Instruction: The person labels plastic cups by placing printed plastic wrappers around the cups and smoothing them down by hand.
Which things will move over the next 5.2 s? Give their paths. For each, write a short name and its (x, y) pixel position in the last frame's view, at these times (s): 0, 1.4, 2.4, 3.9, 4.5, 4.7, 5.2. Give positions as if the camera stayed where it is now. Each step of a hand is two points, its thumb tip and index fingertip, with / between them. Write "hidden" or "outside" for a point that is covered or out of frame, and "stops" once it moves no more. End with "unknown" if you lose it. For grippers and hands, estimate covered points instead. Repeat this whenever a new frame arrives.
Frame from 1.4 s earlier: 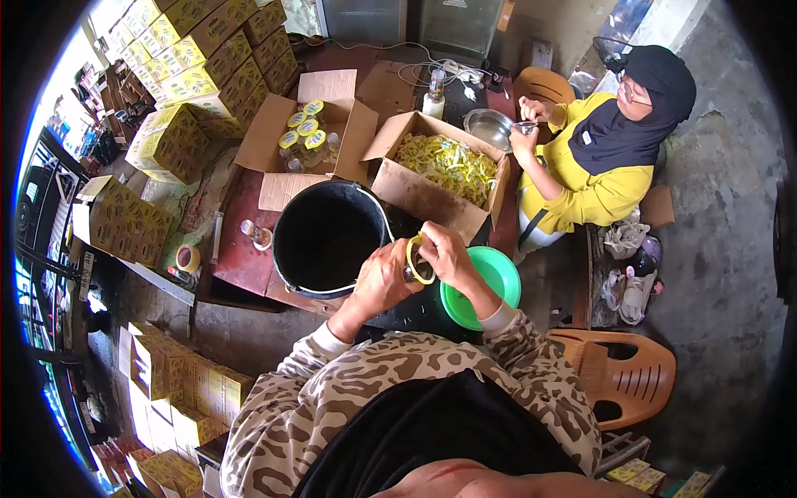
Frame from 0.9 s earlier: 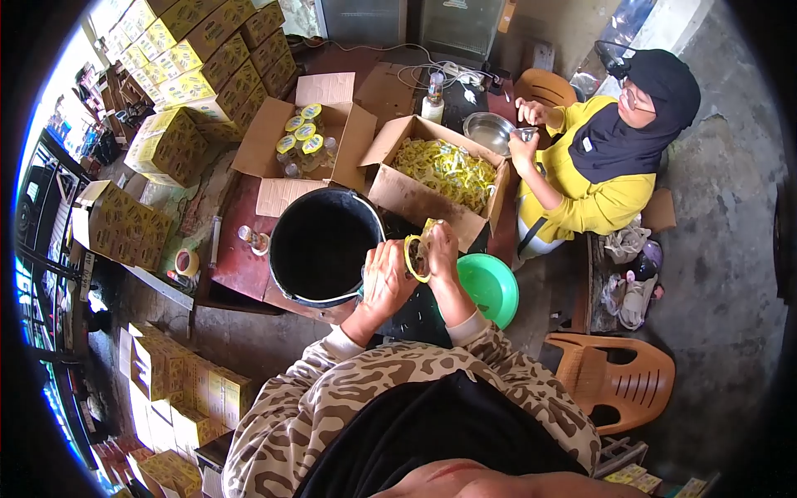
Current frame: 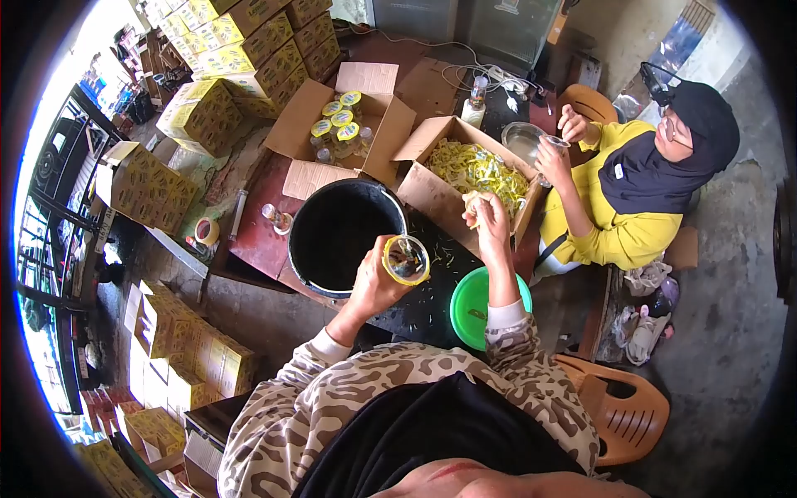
clear plastic cup with yellow rim: (405, 260) (364, 265) (362, 261) (344, 247) (328, 258) (320, 260) (296, 227)
small metal cutter blade: hidden (474, 328) hidden (479, 315) (477, 318) (479, 318) (496, 300)
left hand: (424, 277)/(401, 243) (375, 279)/(352, 245) (379, 278)/(359, 238) (338, 265)/(344, 239) (341, 274)/(327, 239) (336, 278)/(318, 237) (303, 248)/(292, 206)
right hand: (478, 199)/(470, 198) (463, 194)/(462, 161) (425, 241)/(420, 225) (488, 319)/(488, 314) (491, 313)/(491, 310) (492, 315)/(492, 314) (499, 306)/(503, 306)

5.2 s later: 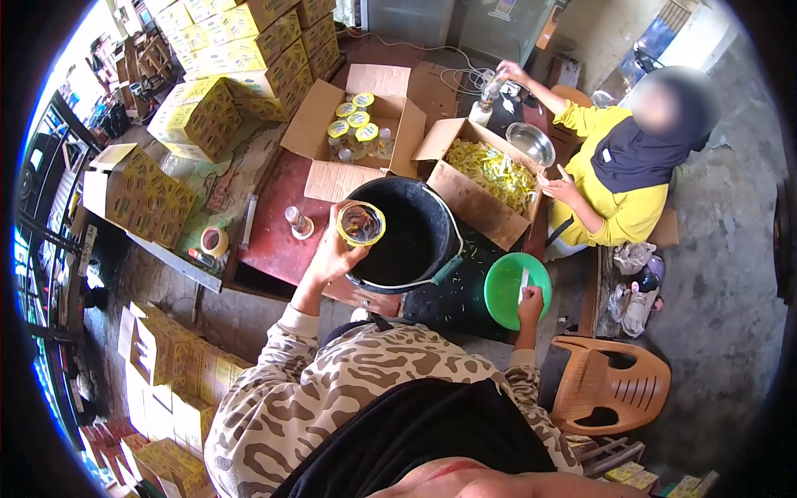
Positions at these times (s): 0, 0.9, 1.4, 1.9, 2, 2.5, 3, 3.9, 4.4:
clear plastic cup with yellow rim: (360, 224) (354, 206) (363, 213) (354, 207) (354, 208) (356, 215) (360, 222) stops
small metal cutter blade: (524, 283) (356, 210) (365, 189) (357, 197) (354, 199) (357, 210) (372, 204) (381, 204) (363, 216)
left hand: (369, 245)/(356, 203) (366, 221)/(348, 187) (374, 229)/(361, 196) (365, 221)/(355, 192) (363, 223)/(352, 191) (367, 229)/(357, 200) (371, 237)/(363, 208) (368, 236)/(364, 198) (376, 235)/(365, 196)
right hand: (523, 289)/(526, 289) (378, 236)/(377, 224) (382, 222)/(383, 210) (376, 225)/(376, 215) (373, 228)/(373, 217) (375, 238)/(375, 226) (389, 232)/(392, 224) (399, 233)/(400, 224) (378, 247)/(379, 233)

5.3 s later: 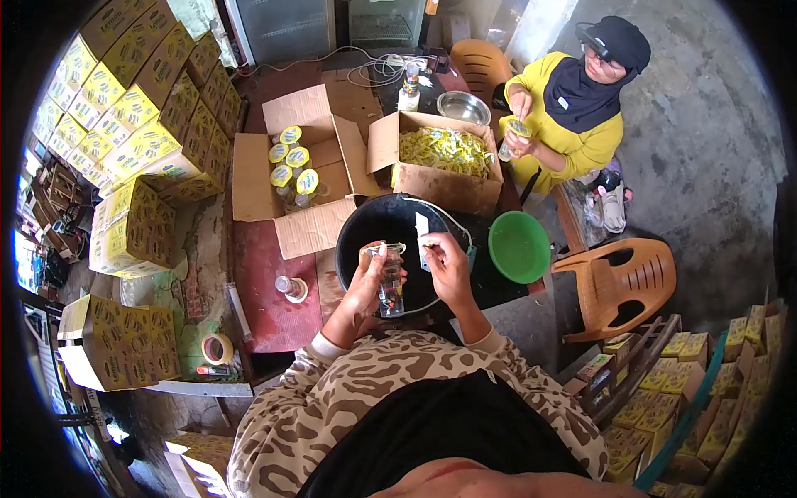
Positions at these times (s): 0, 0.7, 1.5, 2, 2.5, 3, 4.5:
clear plastic cup with yellow rim: (390, 276) (396, 264) (397, 254) (414, 250) (404, 255) (404, 255) (383, 270)
small metal cutter blade: (422, 232) (435, 223) (424, 227) (439, 213) (455, 157) (481, 193) hidden
left hand: (380, 248)/(386, 241) (416, 274)/(387, 241) (423, 263)/(374, 230) (434, 260)/(400, 226) (419, 264)/(382, 234) (412, 258)/(383, 240) (398, 276)/(374, 267)
right hand: (424, 248)/(423, 241) (439, 236)/(438, 233) (432, 244)/(432, 237) (449, 227)/(449, 224) (449, 164)/(453, 163) (479, 201)/(480, 200) (454, 234)/(450, 223)

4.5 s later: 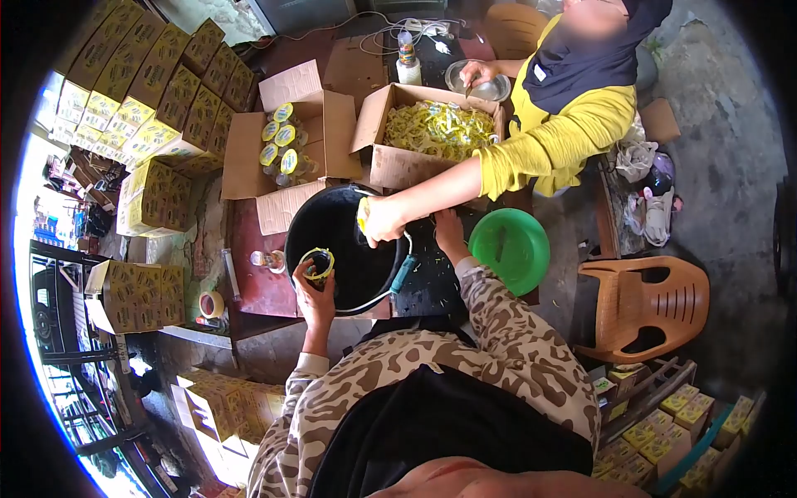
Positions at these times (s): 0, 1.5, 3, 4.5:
small metal cutter blade: hidden (430, 224) hidden (514, 237)
right hand: (439, 224)/(437, 211) (434, 224)/(436, 224) (489, 263)/(508, 237) (509, 246)/(517, 246)

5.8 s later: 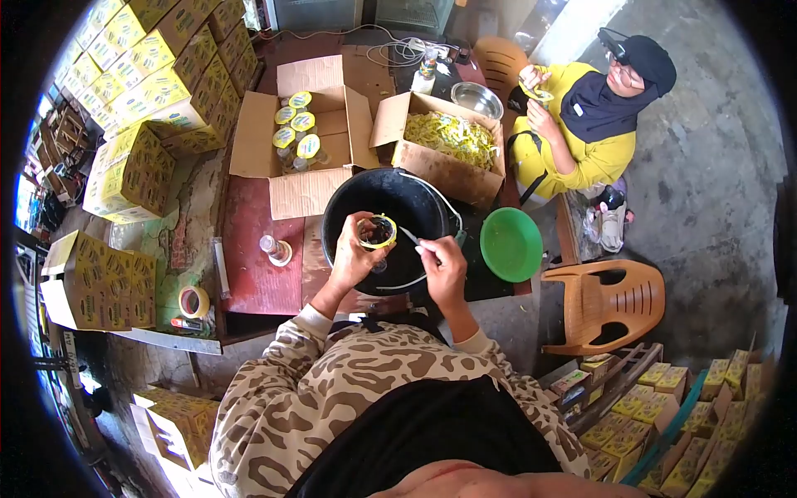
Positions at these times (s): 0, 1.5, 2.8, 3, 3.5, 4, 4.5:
small metal cutter blade: (410, 235) (397, 238) (405, 218) (400, 228) (392, 231) (394, 231) (402, 229)
left hand: (392, 246)/(369, 216) (380, 244)/(380, 237) (389, 245)/(391, 238) (380, 238)/(381, 232) stops
right hand: (421, 249)/(423, 242) (405, 250)/(405, 242) (410, 231)/(412, 226) (404, 241)/(407, 240) (394, 237)/(397, 234) (401, 244)/(403, 240) (407, 241)/(411, 239)

